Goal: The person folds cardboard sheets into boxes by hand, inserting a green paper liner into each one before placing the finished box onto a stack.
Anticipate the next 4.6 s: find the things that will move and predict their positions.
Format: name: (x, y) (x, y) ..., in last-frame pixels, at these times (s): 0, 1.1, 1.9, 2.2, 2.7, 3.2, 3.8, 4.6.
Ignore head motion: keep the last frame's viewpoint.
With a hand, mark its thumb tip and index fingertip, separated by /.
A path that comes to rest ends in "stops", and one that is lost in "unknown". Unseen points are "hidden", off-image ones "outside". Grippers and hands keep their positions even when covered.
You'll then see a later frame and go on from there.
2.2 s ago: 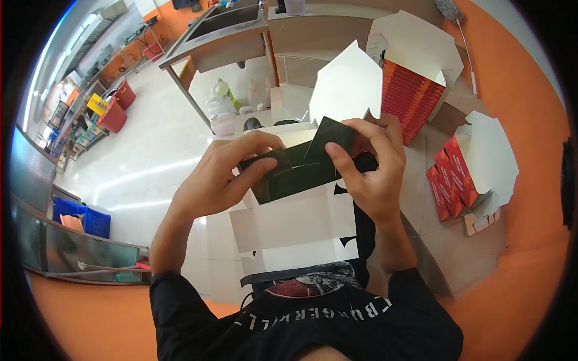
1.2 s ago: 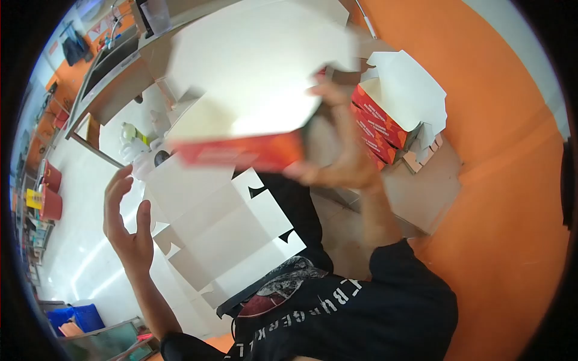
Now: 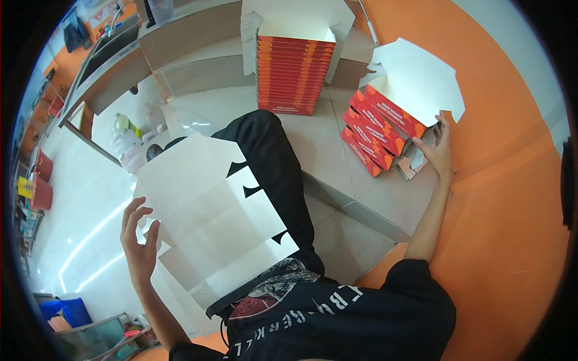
red and green cardboard box: (215, 215) (215, 215) (215, 215) (215, 215) (196, 225) (203, 211) (224, 187) (212, 205)
left hand: (152, 224)/(150, 211) (150, 230)/(147, 221) (151, 229)/(148, 220) (142, 264)/(136, 259) (168, 269)/(170, 266) (163, 264)/(169, 263) (163, 263)/(169, 260) (168, 259)/(165, 252)
right hand: (415, 137)/(436, 115) (351, 173)/(370, 150) (367, 127)/(383, 111) (296, 191)/(297, 179) (268, 209)/(274, 203) (281, 202)/(283, 203) (307, 176)/(302, 179) (295, 186)/(293, 190)

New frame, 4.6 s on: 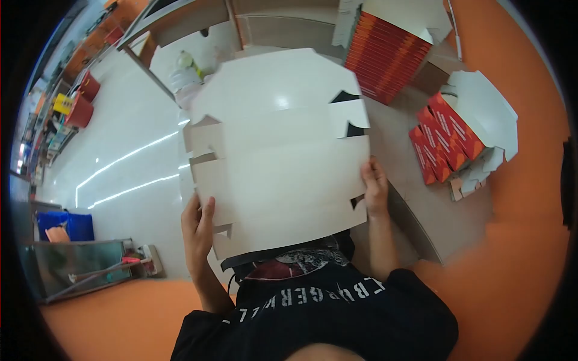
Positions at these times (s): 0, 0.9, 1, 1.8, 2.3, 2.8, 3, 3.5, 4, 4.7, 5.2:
red and green cardboard box: (284, 153) (267, 154) (268, 152) (226, 110) (202, 101) (249, 140) (240, 136) (250, 118) (248, 115) (248, 116) (252, 89)
left hand: (210, 197)/(209, 188) (287, 177)/(282, 164) (287, 173)/(285, 162) (269, 148)/(264, 134) (285, 160)/(281, 141) (243, 219)/(250, 206) (218, 185)/(225, 178) (236, 159)/(243, 159) (248, 154)/(252, 152) (250, 157)/(254, 156) (232, 111)/(244, 100)
right hand: (364, 164)/(360, 167) (306, 174)/(309, 165) (323, 165)/(314, 162) (322, 208)/(326, 180) (303, 179)/(305, 161) (350, 101)/(351, 96) (326, 123)/(332, 101) (301, 146)/(305, 128) (310, 144)/(310, 128) (313, 150)/(313, 137) (309, 135)/(329, 100)

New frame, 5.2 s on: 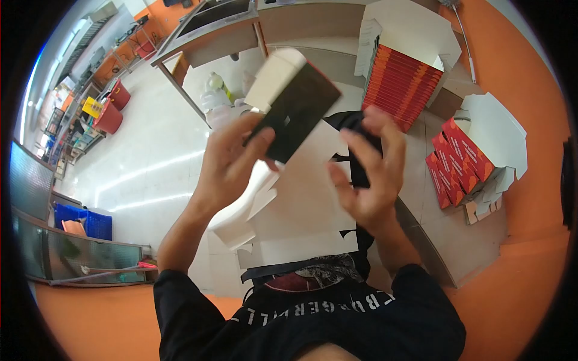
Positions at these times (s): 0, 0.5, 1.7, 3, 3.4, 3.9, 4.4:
red and green cardboard box: (284, 117) (272, 100) (347, 145) (287, 131) (300, 126) (455, 92) (491, 121)
left hand: (270, 135)/(279, 127) (257, 110)/(266, 81) (271, 161)/(281, 137) (271, 157)/(251, 147) (290, 161)/(274, 159) (271, 145)/(273, 116) (277, 170)/(282, 152)
right hand: (331, 157)/(346, 129) (293, 181)/(298, 155) (376, 114)/(381, 91) (310, 151)/(315, 118) (289, 195)/(310, 118) (467, 141)/(497, 113) (488, 155)/(508, 145)

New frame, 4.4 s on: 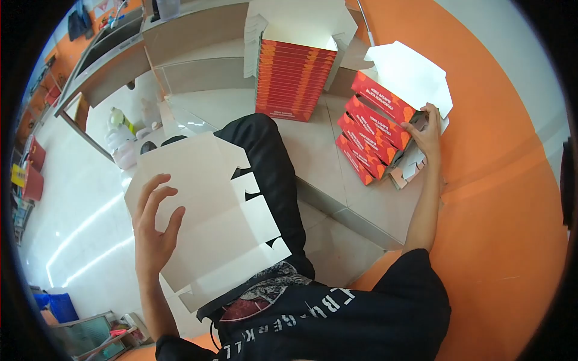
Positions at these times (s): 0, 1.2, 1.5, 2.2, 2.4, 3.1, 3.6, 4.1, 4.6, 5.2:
red and green cardboard box: (399, 88) (400, 107) stops
red and green cardboard box: (210, 217) (210, 217) (210, 217) (210, 217) (210, 217) (210, 217) (210, 217) (201, 219) (198, 211) (230, 181)
left hand: (176, 212)/(174, 193) (170, 225)/(167, 212) (282, 285)/(292, 282) (281, 320)/(285, 312) (223, 280)/(223, 265) (155, 256)/(158, 249) (151, 257)/(154, 249) (162, 273)/(168, 273) (164, 269)/(168, 277) (158, 266)/(156, 271)
right hand: (402, 122)/(424, 107) (399, 137)/(409, 131) (390, 139)/(404, 118) (368, 167)/(374, 149) (349, 181)/(358, 159) (361, 155)/(375, 137) (369, 137)/(382, 123) (265, 219)/(268, 209) (283, 198)/(284, 194) (299, 185)/(295, 182)

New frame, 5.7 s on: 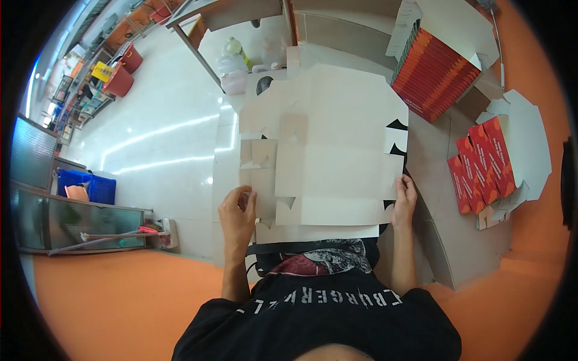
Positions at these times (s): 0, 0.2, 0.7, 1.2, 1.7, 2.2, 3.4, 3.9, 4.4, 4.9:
red and green cardboard box: (341, 149) (342, 148) (341, 155) (324, 152) (315, 145) (266, 74) (313, 134) (326, 112) (318, 131) (318, 96)
left hand: (253, 195)/(249, 188) (255, 195)/(252, 192) (253, 190)/(248, 192) (303, 194)/(292, 183) (322, 168)/(320, 159) (322, 123)/(321, 113) (297, 204)/(306, 191) (260, 134)/(262, 116) (280, 127)/(280, 121) (319, 119)/(319, 117)
right hand: (399, 179)/(397, 176) (399, 179)/(397, 176) (408, 179)/(402, 171) (345, 186)/(352, 178) (356, 184)/(353, 174) (351, 171)/(350, 153) (395, 100)/(395, 99) (372, 143)/(387, 102) (366, 142)/(385, 114) (389, 112)/(410, 94)

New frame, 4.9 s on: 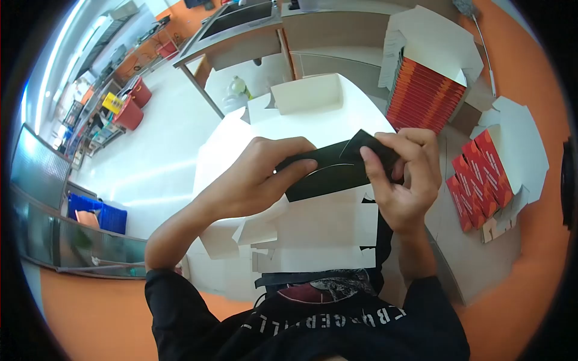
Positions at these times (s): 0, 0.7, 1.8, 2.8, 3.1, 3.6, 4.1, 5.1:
red and green cardboard box: (303, 149) (263, 144) (309, 92) (292, 108) (321, 112) (337, 150) (326, 166) (322, 138)
left hand: (307, 166)/(308, 163) (314, 165)/(321, 151) (329, 90)/(311, 70) (313, 134)/(314, 102) (301, 143)/(297, 112) (274, 152)/(278, 135) (264, 175)/(264, 172) (295, 177)/(294, 165)
right hand: (366, 153)/(380, 137) (363, 151)/(373, 141) (327, 159)/(343, 120) (333, 149)/(342, 116) (361, 124)/(378, 80) (415, 80)/(394, 76) (416, 126)/(410, 112) (335, 162)/(351, 142)

